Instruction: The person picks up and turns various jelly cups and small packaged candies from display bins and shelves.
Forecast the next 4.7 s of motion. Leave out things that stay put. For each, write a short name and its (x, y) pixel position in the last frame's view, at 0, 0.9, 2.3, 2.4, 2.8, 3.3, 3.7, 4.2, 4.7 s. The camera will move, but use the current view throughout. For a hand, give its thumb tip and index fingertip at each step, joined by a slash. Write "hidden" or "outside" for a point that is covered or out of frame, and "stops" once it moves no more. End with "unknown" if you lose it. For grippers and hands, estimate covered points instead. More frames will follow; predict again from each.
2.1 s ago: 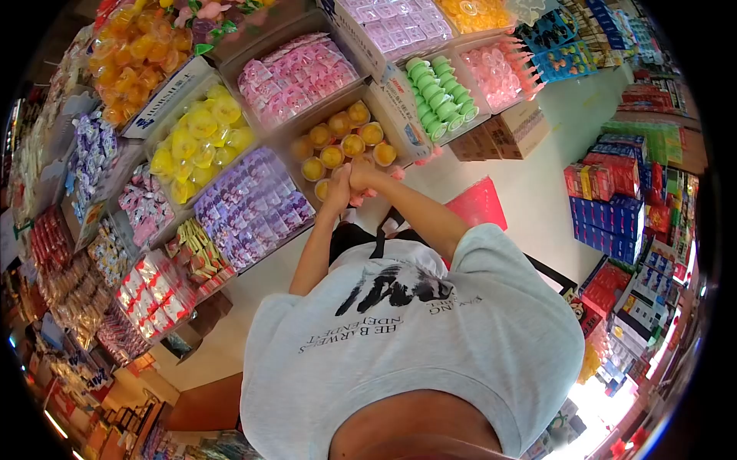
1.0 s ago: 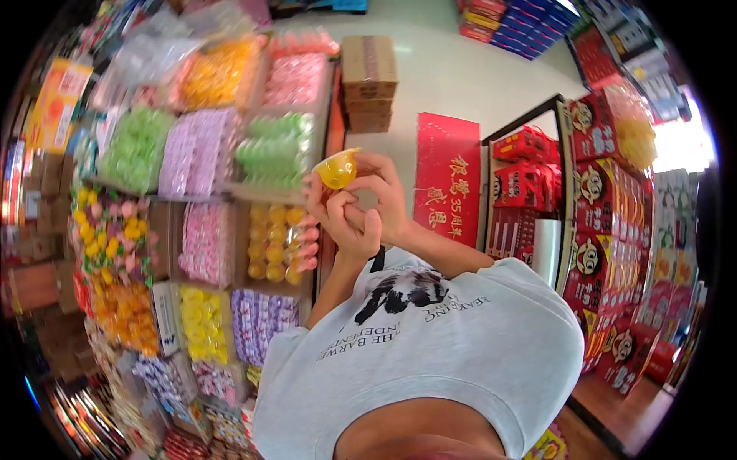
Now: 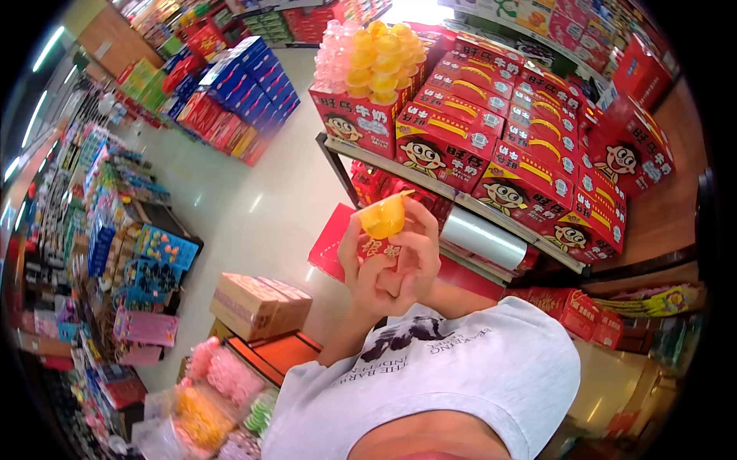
yellow jelly cup: (382, 217) (349, 51) (370, 30) stops
left hand: (411, 273)/(388, 255) (348, 83)/(336, 74) (379, 32)/(370, 33) (379, 32)/(370, 34) (375, 31)/(367, 31) (348, 47)/(339, 52) (283, 117)/(274, 122) (265, 345)/(266, 346) outside/(331, 458)
right hand: (375, 261)/(396, 235) (327, 77)/(342, 46) (364, 33)/(378, 17) (363, 34)/(378, 17) (363, 29)/(376, 12) (332, 52)/(331, 38) (267, 127)/(258, 111) (271, 353)/(251, 348) outside

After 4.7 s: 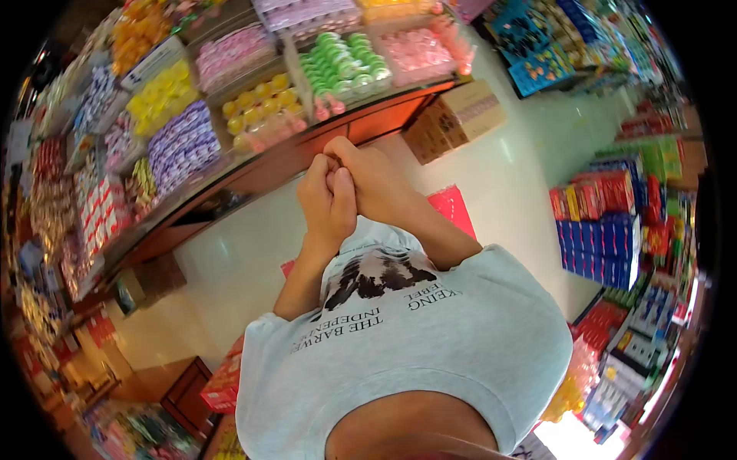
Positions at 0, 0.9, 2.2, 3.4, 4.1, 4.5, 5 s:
yellow jelly cup: hidden (251, 95) (278, 108) (478, 375) (559, 354) (573, 351) (568, 395)
left hand: (342, 170)/(341, 178) (258, 93)/(263, 105) (271, 94)/(281, 105) (479, 354)/(484, 353) (561, 335)/(559, 339) (575, 334)/(574, 338) (573, 381)/(571, 383)
right hand: (332, 181)/(332, 161) (257, 106)/(257, 99) (281, 102)/(285, 106) (462, 370)/(486, 398) (551, 348)/(565, 373) (568, 342)/(578, 366) (566, 386)/(566, 405)

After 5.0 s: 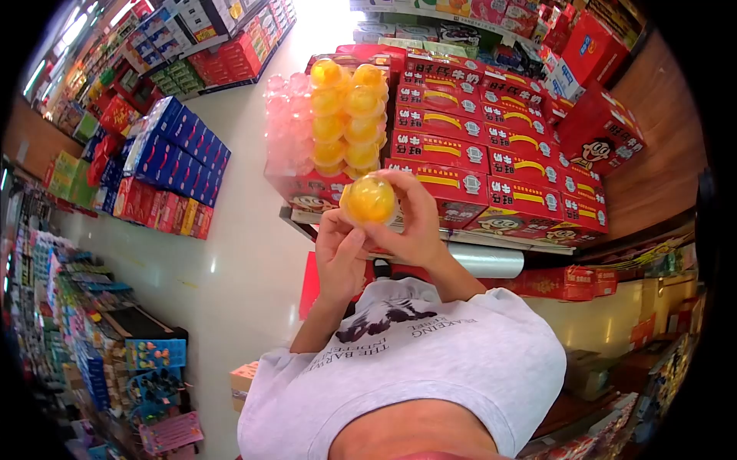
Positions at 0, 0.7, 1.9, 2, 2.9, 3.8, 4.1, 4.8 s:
yellow jelly cup: (370, 200) (376, 89) (365, 74) stops
left hand: (352, 230)/(351, 215) (356, 115)/(355, 105) (363, 110)/(344, 95) (359, 112)/(342, 97) (346, 288)/(319, 272) (449, 455)/outside outside outside
right hand: (367, 226)/(381, 176) (377, 106)/(395, 74) (363, 94)/(380, 68) (369, 93)/(387, 69) (346, 316)/(335, 305) outside outside outside

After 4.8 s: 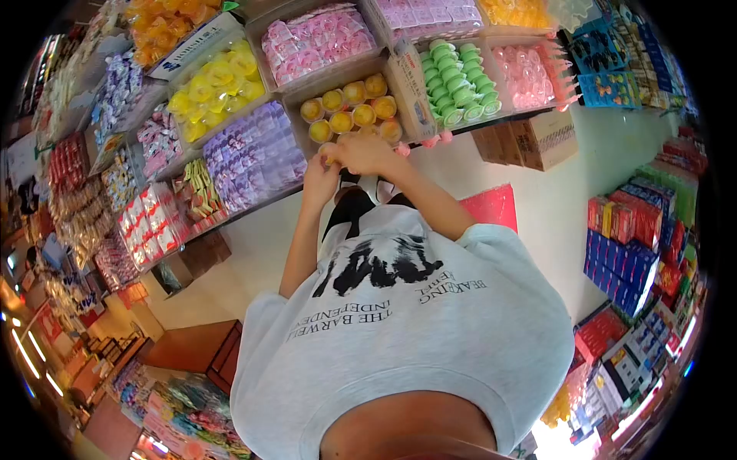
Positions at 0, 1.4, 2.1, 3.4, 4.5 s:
yellow jelly cup: (329, 158) hidden (525, 275) (570, 404) (560, 429)
left hand: (336, 160)/(328, 154) (347, 155)/(336, 139) (513, 288)/(538, 273) (567, 403)/(579, 408) (568, 426)/(568, 429)
right hand: (334, 164)/(341, 148) (334, 128)/(339, 133) (510, 294)/(538, 288) (566, 403)/(568, 417) (561, 429)/(557, 436)

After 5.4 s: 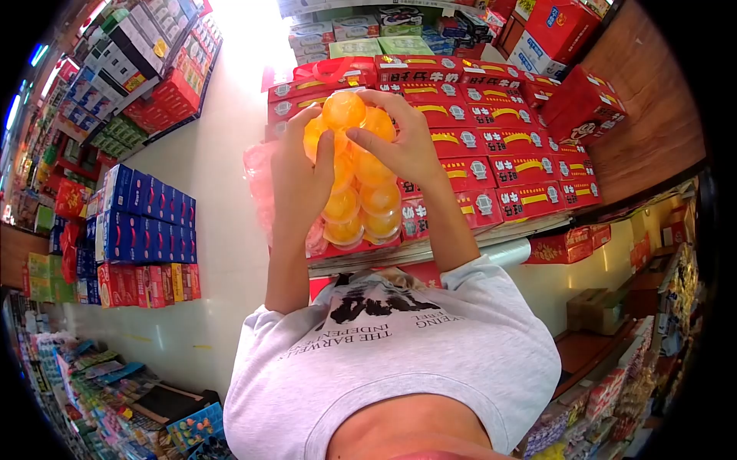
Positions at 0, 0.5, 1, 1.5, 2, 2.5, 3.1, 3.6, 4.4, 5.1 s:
left hand: (332, 132)/(319, 112) (295, 190)/(280, 165) (318, 299)/(304, 267) (399, 366)/(382, 355) (430, 459)/outside outside outside outside outside outside
right hand: (354, 134)/(362, 94) (339, 195)/(348, 173) (305, 338)/(289, 312) (412, 393)/(403, 377) outside outside outside outside outside outside

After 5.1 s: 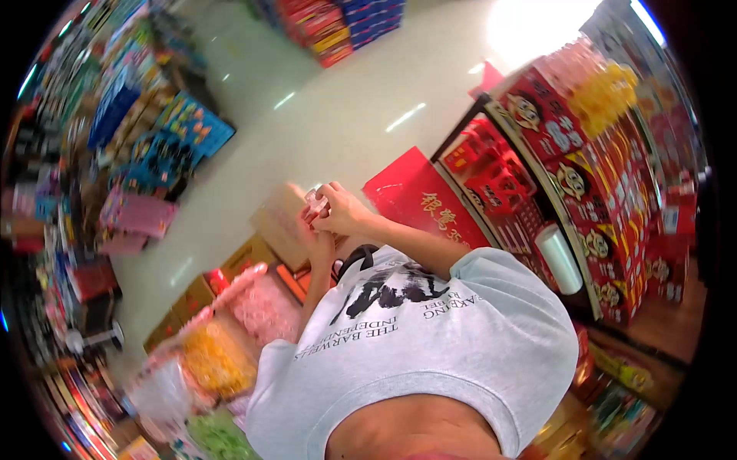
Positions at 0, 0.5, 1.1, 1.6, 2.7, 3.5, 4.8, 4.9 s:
small pink jelly cup: (317, 202) (498, 111) (538, 24) (589, 28) (601, 37) (598, 26) hidden hidden
left hand: (322, 213)/(308, 204) (479, 131)/(472, 122) (519, 42)/(519, 34) (574, 38)/(575, 31) (591, 44)/(595, 46) (563, 15)/(568, 14) (356, 218)/(352, 235) (370, 244)/(365, 263)
right hand: (316, 226)/(320, 199) (484, 123)/(489, 120) (528, 34)/(538, 35) (580, 41)/(590, 43) (594, 47)/(602, 57) (573, 48)/(583, 56) (389, 261)/(395, 268) (396, 281)/(399, 289)

